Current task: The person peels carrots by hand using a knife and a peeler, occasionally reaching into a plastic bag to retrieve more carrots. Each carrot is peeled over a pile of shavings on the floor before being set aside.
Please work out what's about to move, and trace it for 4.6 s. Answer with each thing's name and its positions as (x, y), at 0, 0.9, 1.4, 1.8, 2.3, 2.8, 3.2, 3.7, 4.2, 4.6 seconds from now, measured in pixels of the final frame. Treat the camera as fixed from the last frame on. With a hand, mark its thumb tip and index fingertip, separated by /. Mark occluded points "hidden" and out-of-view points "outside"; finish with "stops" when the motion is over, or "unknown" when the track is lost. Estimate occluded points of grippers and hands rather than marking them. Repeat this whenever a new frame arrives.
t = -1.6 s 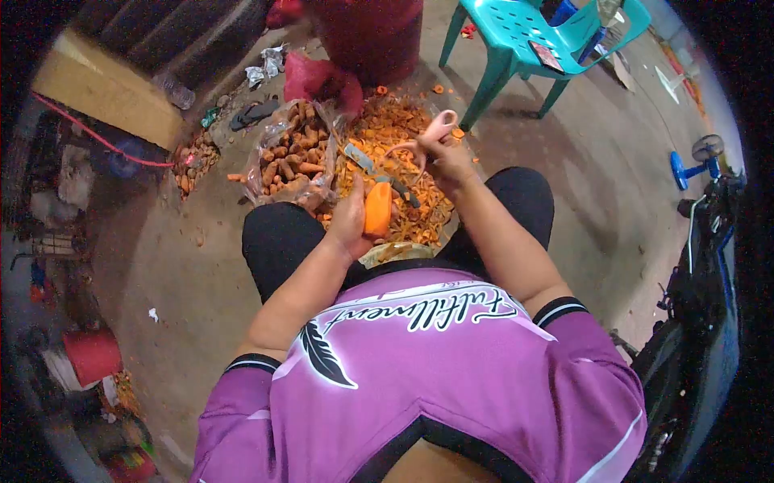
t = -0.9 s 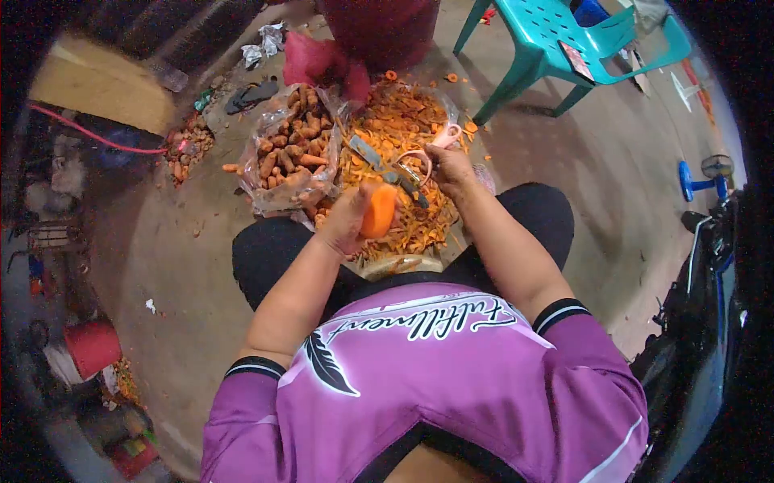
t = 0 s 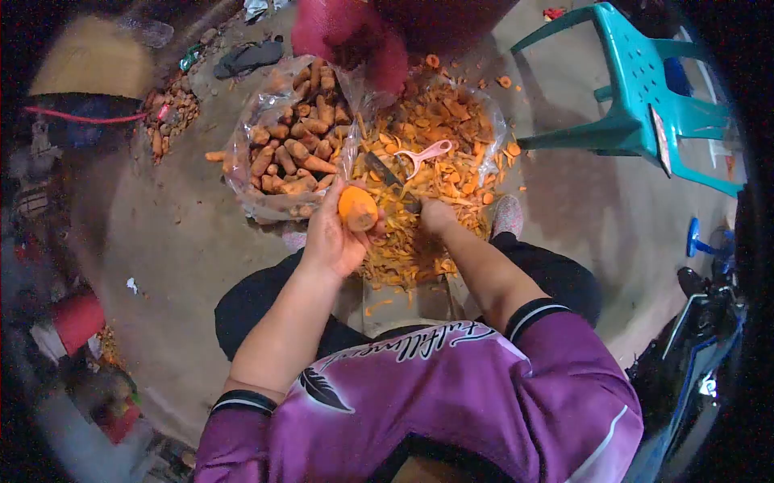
large knife with black handle: (394, 185) (419, 178) (418, 172) (388, 159) (387, 163) (399, 181) (400, 155) (392, 162) (397, 190) (439, 183)
thick peeled carrot: (358, 208) (367, 224) (399, 214) (384, 204) (380, 198) (374, 178) (385, 189) (376, 191) (366, 183) (363, 166)
left hand: (336, 180)/(358, 187) (338, 174)/(369, 191) (386, 159)/(419, 156) (364, 156)/(393, 153) (330, 160)/(370, 153) (330, 152)/(369, 143) (354, 159)/(390, 151) (329, 158)/(367, 147) (321, 151)/(369, 143) (336, 137)/(351, 138)
right hand: (429, 212)/(428, 202) (420, 206)/(426, 201) (405, 242)/(428, 189) (390, 222)/(416, 190) (381, 220)/(419, 197) (404, 177)/(403, 206) (392, 211)/(429, 186) (390, 209)/(426, 199) (393, 190)/(401, 213) (455, 176)/(446, 206)

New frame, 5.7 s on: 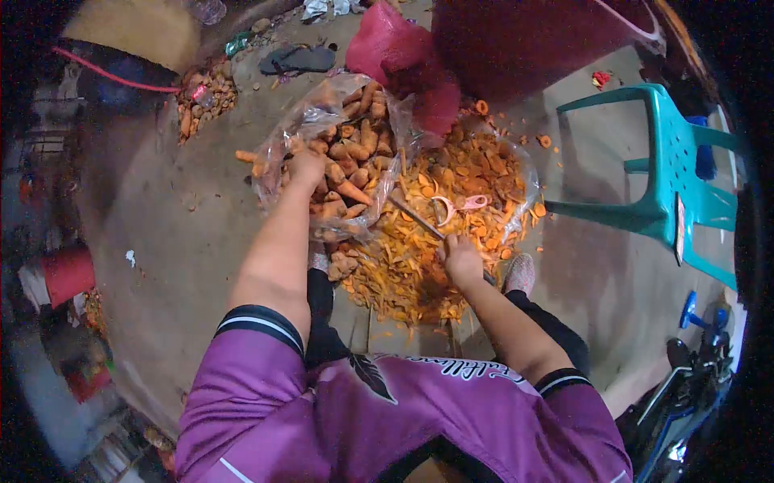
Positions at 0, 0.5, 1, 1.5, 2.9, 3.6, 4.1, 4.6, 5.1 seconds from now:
pink Y-shaped peeler: (460, 206) (458, 202) (475, 218) (548, 279) (536, 227) (519, 273) (522, 266) (515, 275) (516, 265)
large knife with black handle: (435, 233) (520, 324) stops
slimmer cylindrical carrot: hidden hidden (360, 154) (436, 261) (464, 260) (461, 261) (456, 259) (463, 270) (453, 264)
left hand: (321, 157)/(317, 157) (327, 129)/(326, 118) (346, 134)/(352, 128) (429, 226)/(453, 232) (461, 225)/(484, 238) (465, 220)/(486, 236) (460, 223)/(480, 239) (477, 237)/(494, 253) (463, 225)/(479, 242)
right hand: (439, 249)/(453, 243) (470, 211)/(468, 195) (479, 228)/(483, 221) (574, 267)/(570, 255) (535, 224)/(529, 221) (522, 267)/(510, 257) (519, 260)/(511, 250) (511, 270)/(506, 261) (518, 254)/(513, 245)

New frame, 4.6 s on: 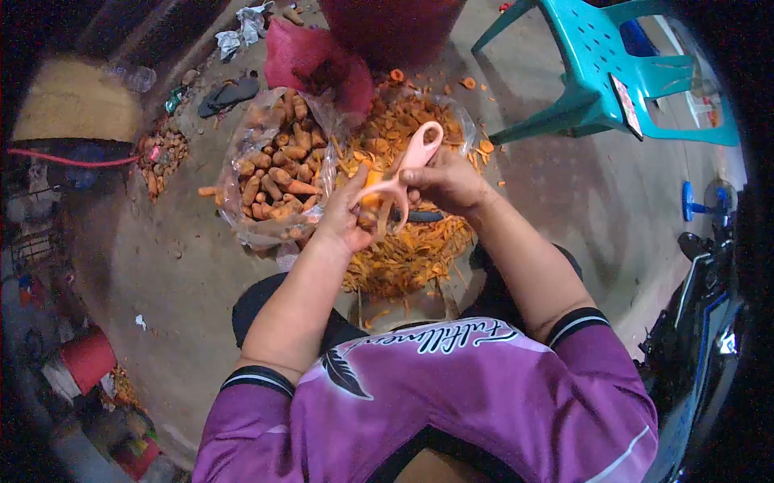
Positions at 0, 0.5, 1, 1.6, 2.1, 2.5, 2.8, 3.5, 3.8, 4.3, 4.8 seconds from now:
pink Y-shaped peeler: (402, 176) (406, 171) (407, 172) (448, 130) (419, 154) (407, 184) (427, 152) (447, 134) (418, 168) (432, 147) (408, 192)
slimmer cylindrical carrot: (370, 198) (369, 200) (371, 201) (377, 202) (375, 208) (377, 204) (377, 206) (379, 207) (381, 210) (384, 206) (376, 200)
right hand: (404, 177)/(400, 173) (409, 163)/(406, 159) (408, 174)/(405, 174) (447, 124)/(446, 125) (419, 154)/(419, 150) (408, 183)/(404, 181) (428, 148)/(426, 146) (446, 135)/(444, 133) (419, 163)/(417, 160) (431, 145)/(431, 146) (408, 191)/(400, 186)

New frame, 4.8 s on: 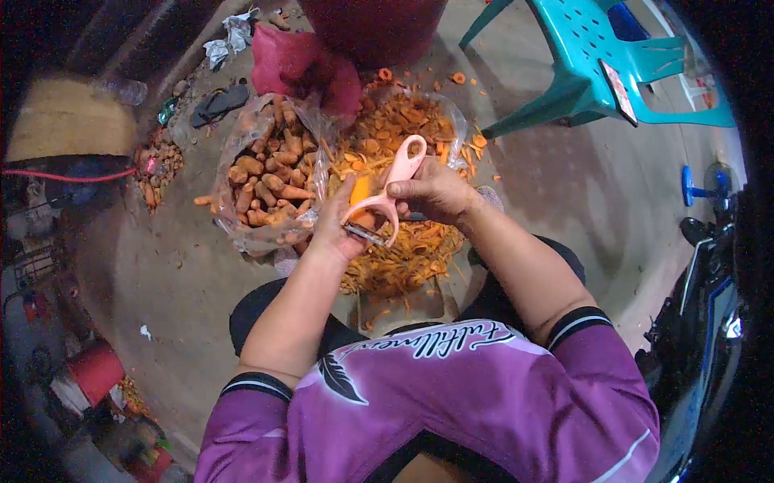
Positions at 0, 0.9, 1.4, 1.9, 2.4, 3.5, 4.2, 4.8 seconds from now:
pink Y-shaped peeler: (391, 193) (426, 136) (402, 174) (411, 155) (401, 171) (405, 168) (407, 167) (400, 149)
large knife with black handle: (411, 216) (411, 216) (411, 216) (411, 216) (411, 216) (411, 216) (411, 216) (370, 211)
slimmer cylindrical carrot: (362, 203) (363, 204) (366, 209) (362, 206) (361, 209) (368, 210) (369, 210) (320, 214)
left hand: (350, 172)/(383, 175) (352, 175)/(375, 181) (354, 170)/(383, 173) (350, 177)/(372, 181) (351, 173)/(372, 180) (360, 175)/(383, 181) (362, 177)/(386, 179) (311, 189)/(330, 193)
right hand: (391, 192)/(383, 187) (428, 134)/(427, 133) (407, 166)/(399, 167) (413, 152)/(410, 151) (404, 172)/(398, 168) (407, 164)/(404, 162) (408, 164)/(409, 161) (396, 210)/(397, 195)

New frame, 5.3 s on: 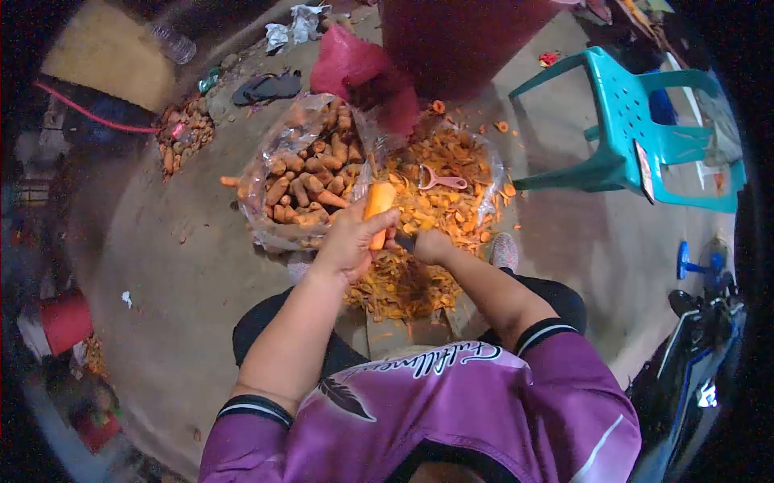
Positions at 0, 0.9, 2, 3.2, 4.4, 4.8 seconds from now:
large knife with black handle: (403, 240) (506, 210) (462, 246) (482, 239) (419, 216) (468, 209)
slimmer cylindrical carrot: (379, 214) (465, 241) (459, 272) (448, 242) hidden (402, 210)
left hand: (393, 212)/(394, 204) (477, 262)/(482, 230) (459, 311)/(453, 300) (468, 244)/(463, 249) (379, 189)/(412, 189) (368, 180)/(405, 186)
right hand: (415, 249)/(419, 241) (471, 267)/(487, 223) (464, 294)/(464, 268) (463, 222)/(459, 241) (424, 245)/(439, 239) (467, 202)/(458, 206)

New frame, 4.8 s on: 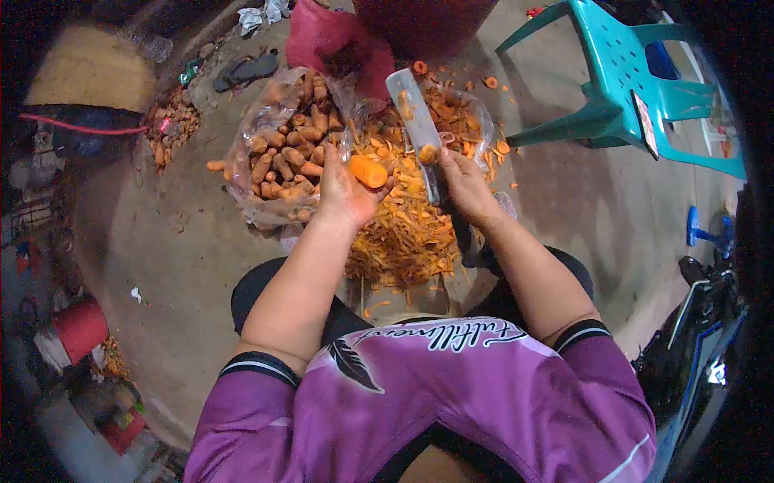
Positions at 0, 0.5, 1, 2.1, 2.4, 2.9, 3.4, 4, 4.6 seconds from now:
large knife with black handle: (429, 163) (433, 165) (418, 174) (367, 163) stops
slimmer cylindrical carrot: (368, 171) outside hidden hidden hidden hidden hidden hidden hidden
clear plastic bag of carrots: (288, 151) (288, 151) (288, 151) (279, 146) (271, 143) (270, 152) (278, 146) (271, 159) (275, 161)
left hand: (327, 145)/(370, 147) outside (264, 60)/(274, 67) (239, 128)/(237, 130) (250, 135)/(250, 133) (296, 204)/(295, 202) (287, 96)/(283, 91) (298, 124)/(292, 113) (288, 150)/(279, 130)
right hand: (434, 156)/(428, 162) (422, 178)/(443, 175) (417, 189)/(434, 178) (284, 99)/(279, 74) (276, 112)/(270, 91) (320, 166)/(320, 163) (319, 170)/(321, 168) (319, 155)/(317, 148) (310, 125)/(308, 120)

